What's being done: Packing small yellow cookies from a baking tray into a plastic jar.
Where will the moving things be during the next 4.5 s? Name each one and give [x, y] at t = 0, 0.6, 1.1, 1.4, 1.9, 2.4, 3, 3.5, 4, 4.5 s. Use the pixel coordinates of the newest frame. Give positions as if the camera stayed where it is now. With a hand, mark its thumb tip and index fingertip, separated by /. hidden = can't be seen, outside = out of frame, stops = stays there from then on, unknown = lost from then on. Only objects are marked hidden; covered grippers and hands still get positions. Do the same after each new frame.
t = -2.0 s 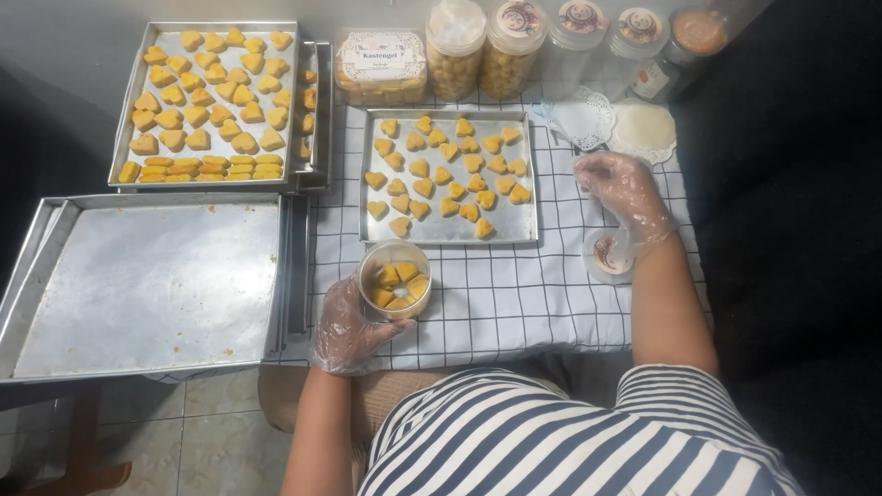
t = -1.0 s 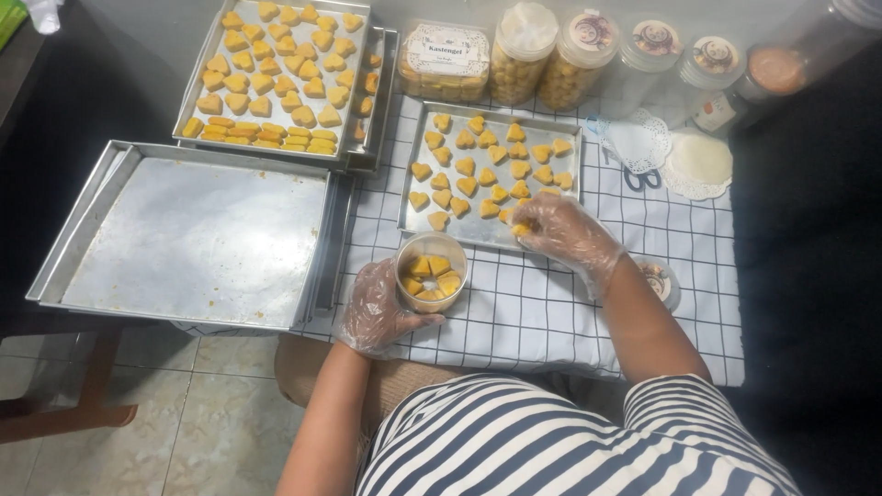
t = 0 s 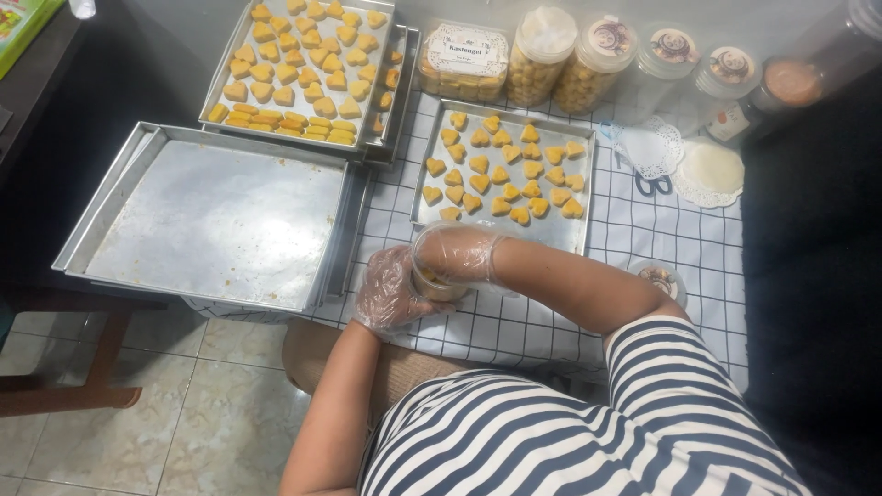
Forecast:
yellow heart cookie: [520, 216] [520, 216] [520, 216] [520, 216] [520, 216] [513, 221] [505, 205] [463, 213] [433, 195] [423, 188]
left hand: [450, 312]/[427, 262] [444, 315]/[422, 259] [440, 315]/[420, 262] [446, 315]/[424, 261] [449, 318]/[424, 262] [446, 316]/[423, 260] [475, 301]/[414, 233] [466, 314]/[436, 237] [471, 314]/[416, 250] [473, 321]/[406, 251]
right hand: [430, 269]/[428, 260] [434, 266]/[432, 265] [430, 270]/[426, 276] [460, 250]/[450, 257] [526, 226]/[524, 211] [518, 237]/[521, 226] [503, 213]/[490, 197] [466, 216]/[452, 199] [430, 204]/[424, 184] [424, 197]/[407, 178]

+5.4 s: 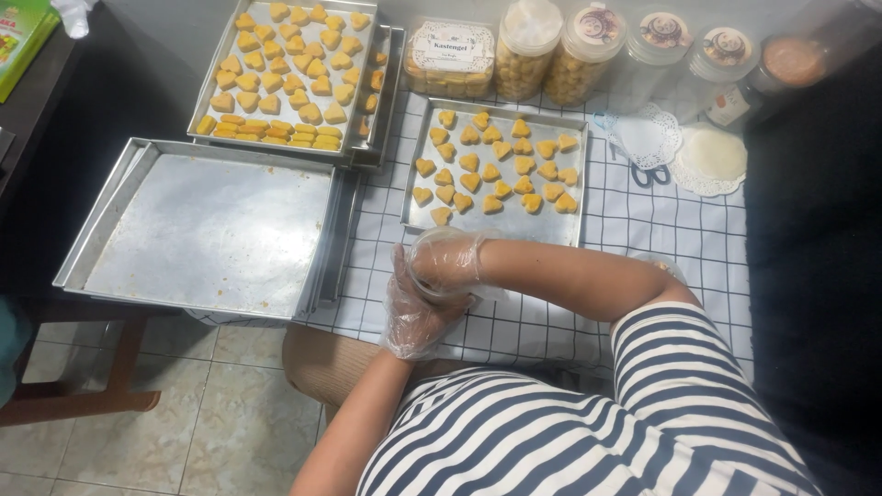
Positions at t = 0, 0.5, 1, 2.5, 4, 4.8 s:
left hand: [473, 306]/[393, 245] [473, 306]/[399, 242] [472, 313]/[430, 239] [460, 314]/[432, 255] [468, 305]/[439, 279] [464, 307]/[436, 275]
right hand: [408, 270]/[400, 267] [404, 271]/[402, 270] [405, 270]/[410, 272] [478, 207]/[477, 185] [435, 271]/[441, 271] [445, 272]/[449, 267]

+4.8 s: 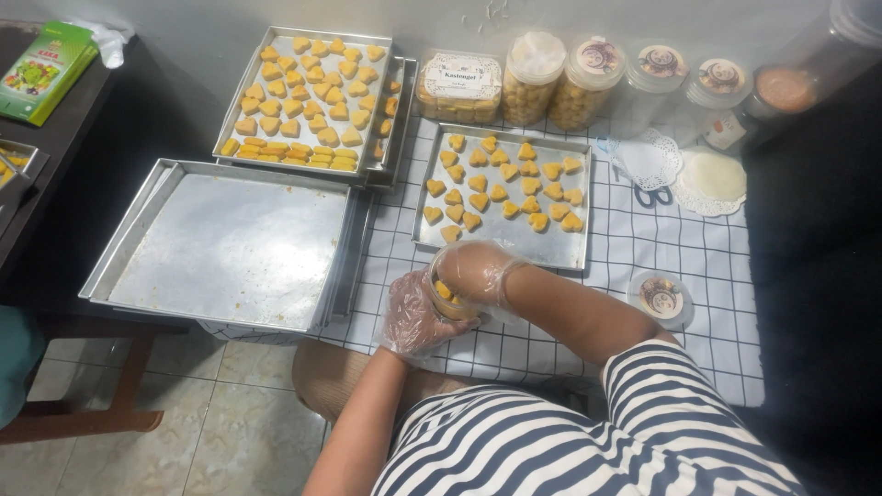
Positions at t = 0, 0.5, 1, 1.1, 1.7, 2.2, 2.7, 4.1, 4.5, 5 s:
right hand: [453, 288]/[458, 283] [455, 288]/[458, 289] [529, 204]/[523, 192] [519, 213]/[513, 201] [502, 215]/[491, 191] [470, 283]/[451, 279] [450, 287]/[457, 279] [443, 285]/[450, 282] [460, 281]/[462, 279] [445, 280]/[457, 275]

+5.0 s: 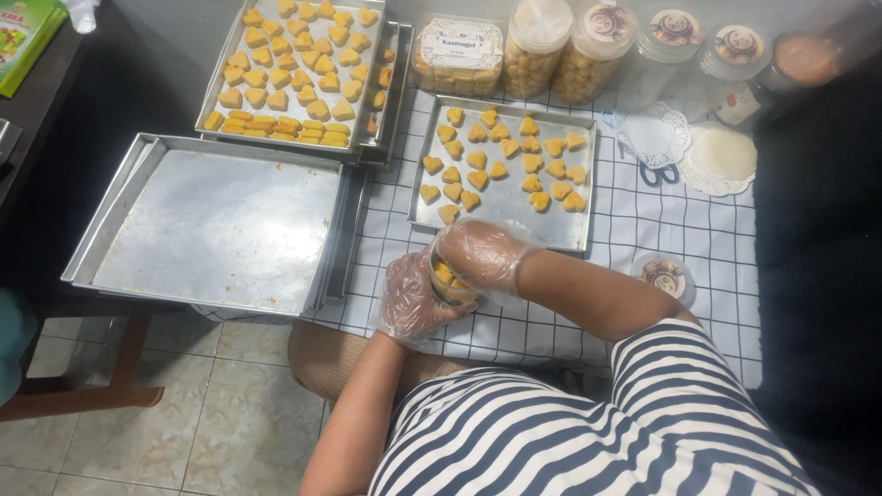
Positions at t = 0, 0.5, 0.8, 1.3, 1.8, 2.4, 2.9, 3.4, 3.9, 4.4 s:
yellow heart cookie: [539, 201] [539, 201] [539, 201] [539, 201] [539, 201] [539, 201] [535, 197] [515, 189] hidden hidden
right hand: [444, 262]/[457, 256] [441, 257]/[457, 258] [448, 270]/[460, 262] [451, 269]/[455, 264] [455, 265]/[457, 264] [549, 182]/[543, 171] [537, 213]/[534, 205] [514, 199]/[506, 179] [470, 271]/[457, 263] [446, 280]/[443, 271]

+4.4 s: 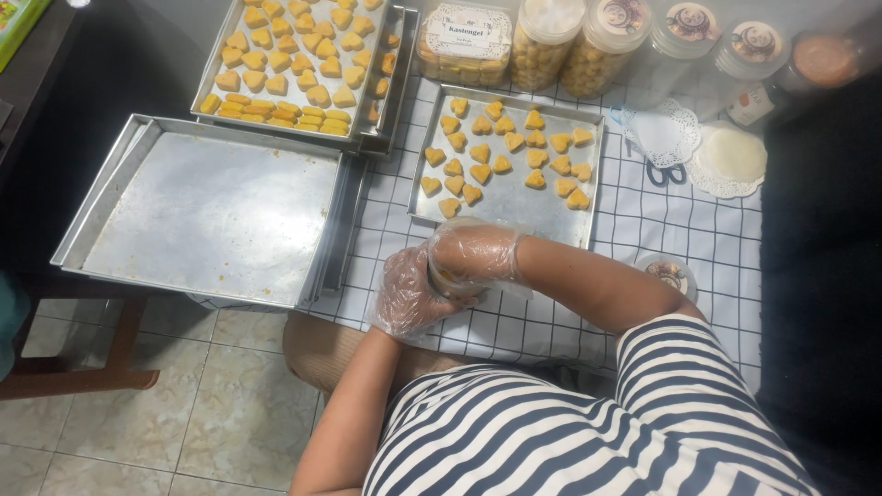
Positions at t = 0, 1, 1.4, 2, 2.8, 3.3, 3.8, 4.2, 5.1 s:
yellow heart cookie: [536, 179] [527, 178] [517, 176] hidden hidden hidden hidden hidden hidden
yellow heart cookie: [565, 186] [565, 186] [565, 186] [565, 186] [565, 186] [565, 186] [563, 187] [562, 187] [524, 189]
right hand: [444, 273]/[441, 264] [531, 184]/[529, 184] [512, 190]/[512, 172] [465, 263]/[462, 262] [465, 268]/[464, 269] [463, 267]/[461, 274] [489, 200]/[485, 204] [567, 205]/[564, 189] [525, 203]/[513, 181]

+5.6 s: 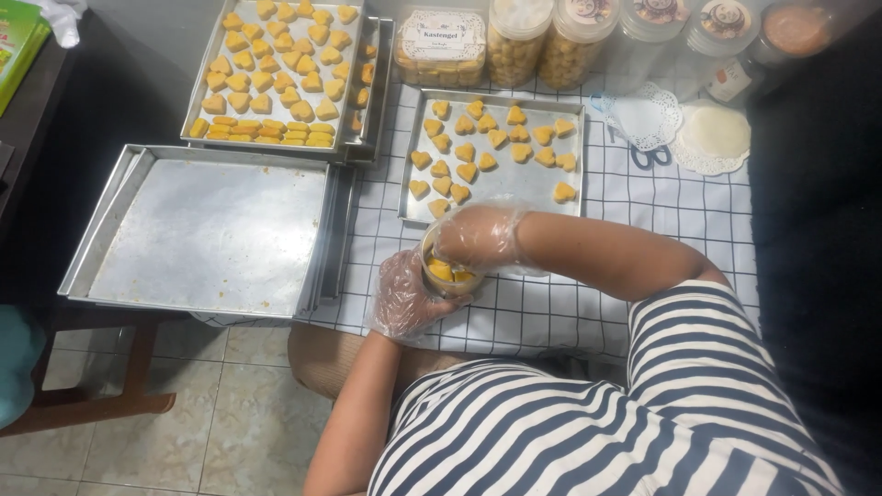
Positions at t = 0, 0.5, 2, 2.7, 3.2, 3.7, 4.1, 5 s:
yellow heart cookie: [564, 193] [564, 193] hidden [533, 187] hidden hidden hidden hidden
right hand: [464, 264]/[453, 262] [449, 261]/[453, 259] [519, 170]/[532, 185] [538, 198]/[526, 186] [451, 262]/[444, 259] [443, 265]/[456, 263] [435, 263]/[451, 263] [446, 223]/[480, 214]

